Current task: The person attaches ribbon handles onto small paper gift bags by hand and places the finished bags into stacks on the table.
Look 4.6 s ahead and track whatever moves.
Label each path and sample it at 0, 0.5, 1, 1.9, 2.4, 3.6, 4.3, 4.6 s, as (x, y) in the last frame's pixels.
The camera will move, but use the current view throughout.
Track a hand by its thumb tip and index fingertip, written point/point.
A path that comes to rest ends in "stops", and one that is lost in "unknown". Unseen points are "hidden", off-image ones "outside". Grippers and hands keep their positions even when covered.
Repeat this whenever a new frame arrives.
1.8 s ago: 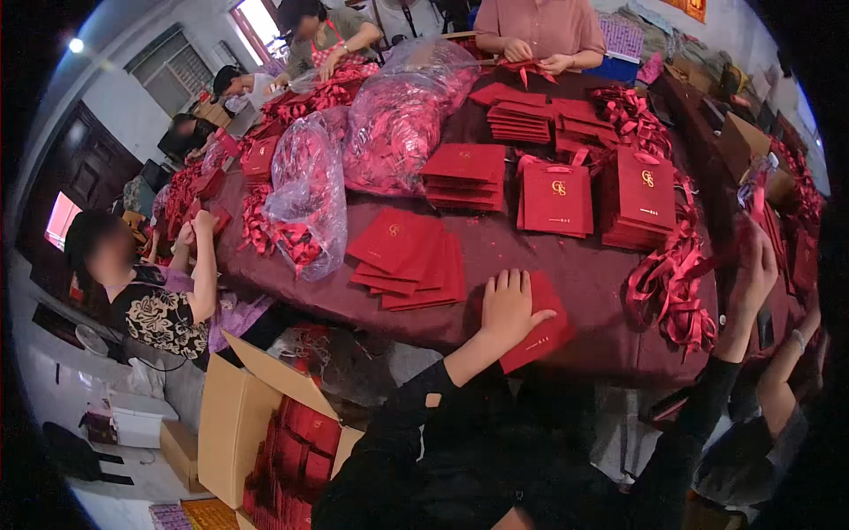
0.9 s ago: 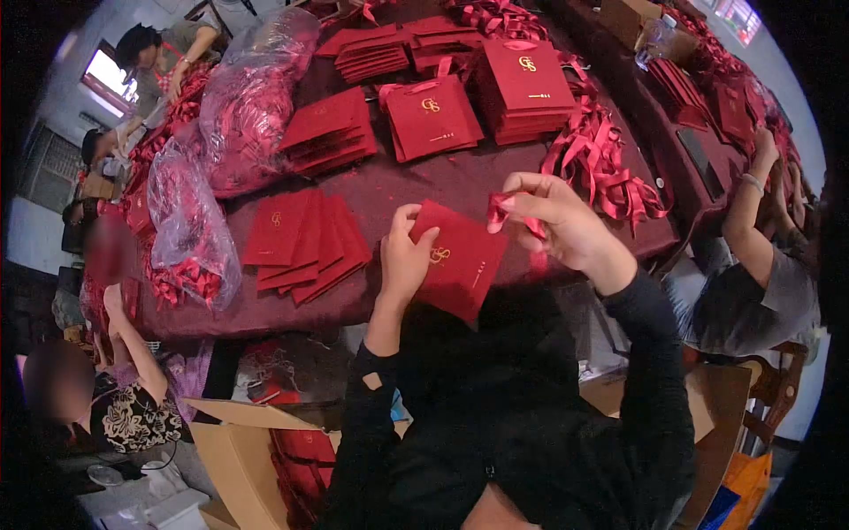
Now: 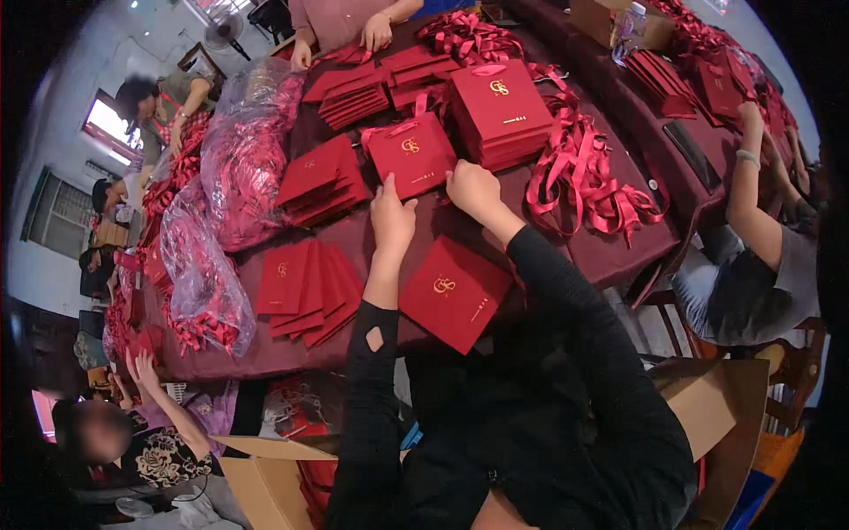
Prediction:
red satin ribbon: (515, 273) (513, 273) (466, 264) (455, 268) (445, 273) stops
left hand: (412, 200)/(389, 172) (430, 263)/(408, 236) (450, 287)/(416, 261) (432, 262)/(433, 253) (427, 267)/(428, 259) (424, 272)/(421, 263) stops
right hand: (448, 172)/(463, 167) (476, 206)/(470, 187) (455, 262)/(451, 258) (446, 263)/(453, 263) (437, 269)/(446, 272) stops

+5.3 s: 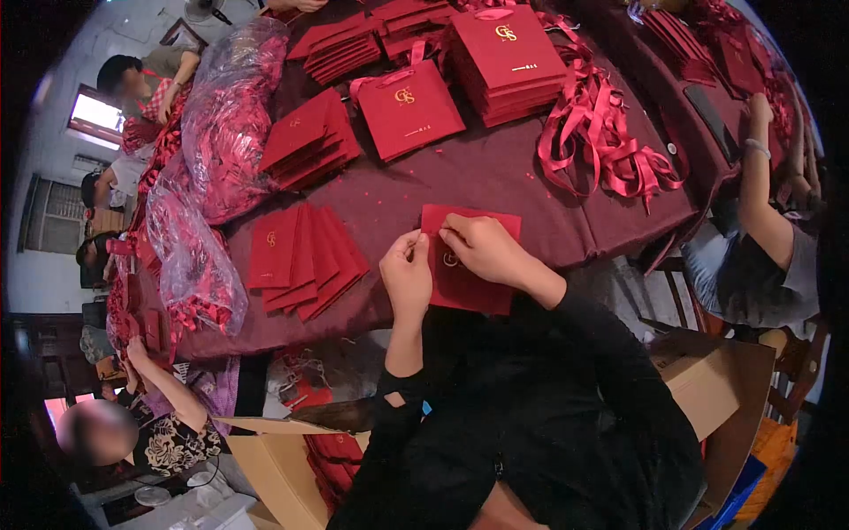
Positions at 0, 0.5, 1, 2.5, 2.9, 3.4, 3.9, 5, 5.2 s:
red satin ribbon: (440, 236) (440, 238) (430, 238) (409, 214) (414, 215) (500, 264) (463, 230) stops
left hand: (420, 234)/(420, 231) (423, 236)/(423, 232) (424, 238)/(424, 235) (368, 196)/(365, 198) (440, 283)/(413, 267) (434, 275)/(411, 265) (422, 277)/(413, 268) (429, 292)/(435, 278) (430, 289)/(431, 277)
right hand: (441, 234)/(449, 237) (440, 234)/(447, 236) (429, 243)/(441, 242) (443, 248)/(459, 241) (442, 246)/(456, 239) (559, 325)/(549, 323) (451, 275)/(452, 275) (446, 285)/(448, 275) (445, 288)/(451, 275)

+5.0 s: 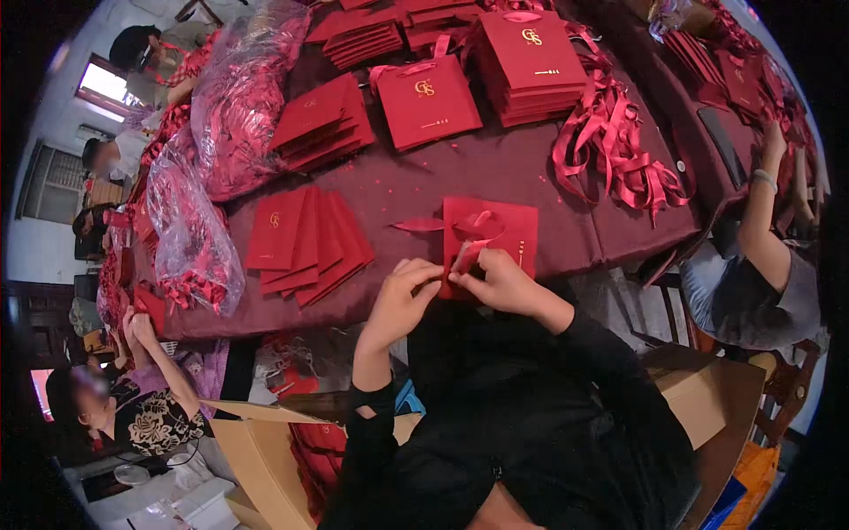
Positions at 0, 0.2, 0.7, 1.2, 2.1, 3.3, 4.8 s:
red paper gift bag with gold logo: (490, 249) (488, 250) (487, 251) (489, 252) (473, 236) (465, 253) (464, 259)
red satin ribbon: (475, 228) (472, 229) (430, 261) (431, 251) (436, 164) (412, 183) (403, 189)
red satin ribbon: hidden hidden hidden hidden (579, 162) (509, 164) (505, 202)
left hand: (435, 285)/(442, 271) (436, 283)/(438, 271) (348, 268)/(347, 266) (404, 233)/(405, 230) (466, 226)/(462, 206) (446, 227)/(428, 206) (421, 226)/(426, 219)
right hand: (453, 279)/(456, 270) (452, 282)/(458, 270) (464, 249)/(462, 222) (457, 264)/(457, 227) (559, 157)/(571, 143) (498, 178)/(477, 157) (445, 233)/(448, 225)

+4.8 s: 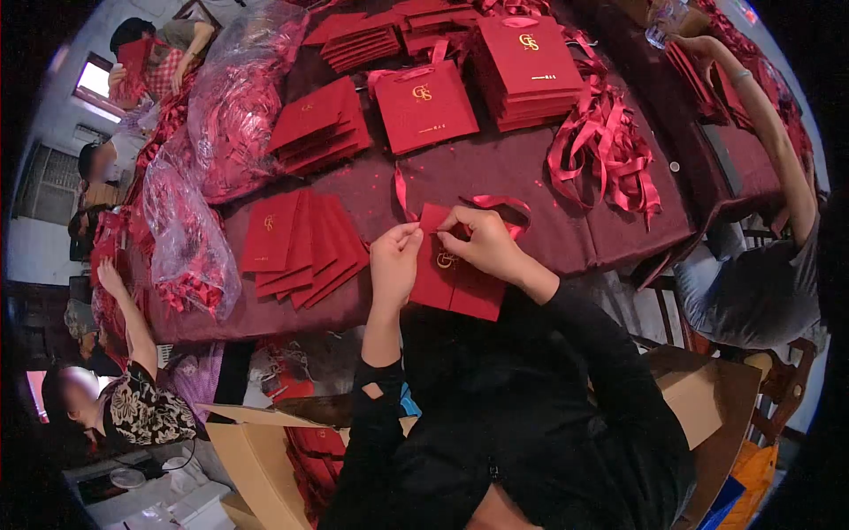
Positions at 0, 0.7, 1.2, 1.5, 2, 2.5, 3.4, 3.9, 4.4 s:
red paper gift bag with gold logo: (460, 262) (463, 262) (484, 263) (485, 264) (485, 266) (488, 263) (486, 262) (487, 255) (481, 252)
red satin ribbon: (401, 193) (402, 192) (407, 202) (406, 199) (408, 198) (413, 202) (421, 208) (422, 200) (409, 203)
red satin ribbon: (501, 207) (503, 208) (515, 202) (517, 203) (519, 206) (474, 226) (466, 238) (494, 252) (478, 226)
left hand: (418, 230)/(422, 223) (419, 233)/(421, 227) (437, 249)/(445, 240) (436, 241)/(437, 233) (433, 244)/(432, 238) (361, 210)/(359, 207) (451, 280)/(435, 265) (448, 268)/(433, 259) (437, 279)/(432, 274)
right hand: (442, 237)/(445, 229) (437, 238)/(444, 233) (458, 242)/(460, 234) (454, 244)/(457, 235) (456, 243)/(464, 229) (458, 246)/(466, 237) (491, 252)/(481, 228) (542, 310)/(532, 311) (475, 244)/(472, 239)

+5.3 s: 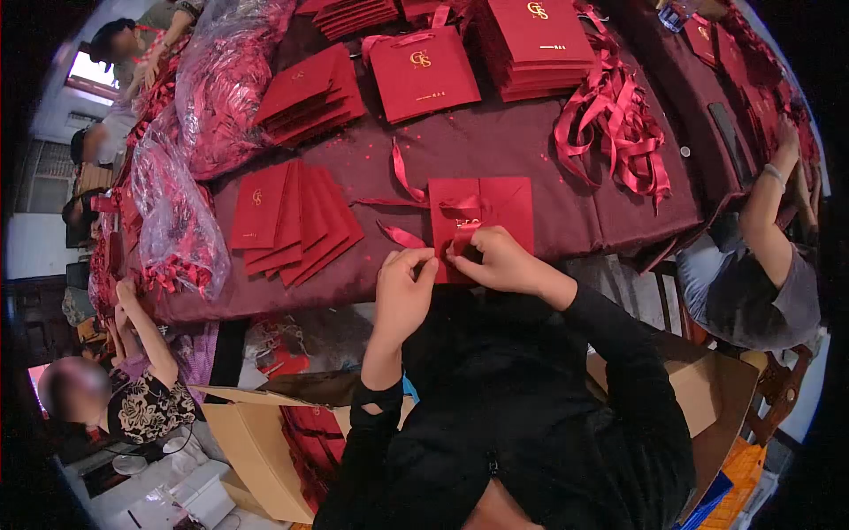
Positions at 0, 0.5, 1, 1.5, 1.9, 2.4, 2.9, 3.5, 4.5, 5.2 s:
red paper gift bag with gold logo: (482, 229) (484, 229) (481, 228) (483, 230) (479, 240) (420, 61) stops
red satin ribbon: (403, 175) (402, 177) (401, 178) (398, 179) (401, 184) (405, 27) (417, 32) stops
red satin ribbon: (462, 219) (459, 215) (451, 216) (433, 236) (432, 238) (409, 30) stops
left hand: (435, 261)/(430, 250) (432, 264)/(433, 249) (415, 268)/(414, 262) (345, 275)/(342, 271) (327, 268)/(322, 265) (390, 120)/(355, 97) (407, 110)/(383, 87) (392, 103)/(377, 90) (383, 90)/(378, 84) (393, 89)/(364, 76)
right hand: (456, 264)/(462, 257) (450, 262)/(456, 251) (464, 207)/(471, 208) (448, 232)/(458, 214) (489, 290)/(468, 253) (450, 49)/(473, 32) (442, 78)/(468, 47) (447, 68)/(466, 40) (459, 58)/(467, 59) (449, 66)/(477, 36)

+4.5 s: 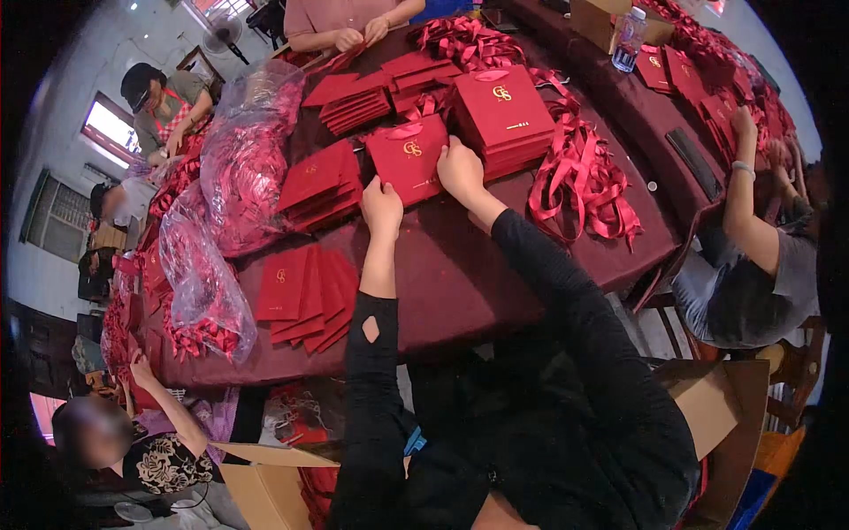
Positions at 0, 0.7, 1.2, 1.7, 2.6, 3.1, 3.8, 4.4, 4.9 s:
red paper gift bag with gold logo: (281, 285) (281, 285) (287, 278) (426, 275) (447, 296) (449, 301) (456, 305) (461, 305) (464, 306)
red satin ribbon: hidden hidden hidden hidden (542, 222) (525, 273) (552, 242) (535, 262) (534, 261)
left hand: (383, 181)/(379, 176) (391, 181)/(367, 170) (321, 292)/(302, 298) (429, 275)/(395, 248) (437, 269)/(415, 257) (418, 275)/(410, 261) (424, 277)/(418, 265) (430, 277)/(429, 270) (438, 278)/(438, 270)
right hand: (443, 148)/(450, 147) (435, 156)/(455, 126) (421, 280)/(408, 250) (428, 260)/(422, 244) (544, 258)/(526, 239) (523, 266)/(514, 263) (499, 226)/(500, 220) (449, 278)/(456, 277) (450, 277)/(460, 279)

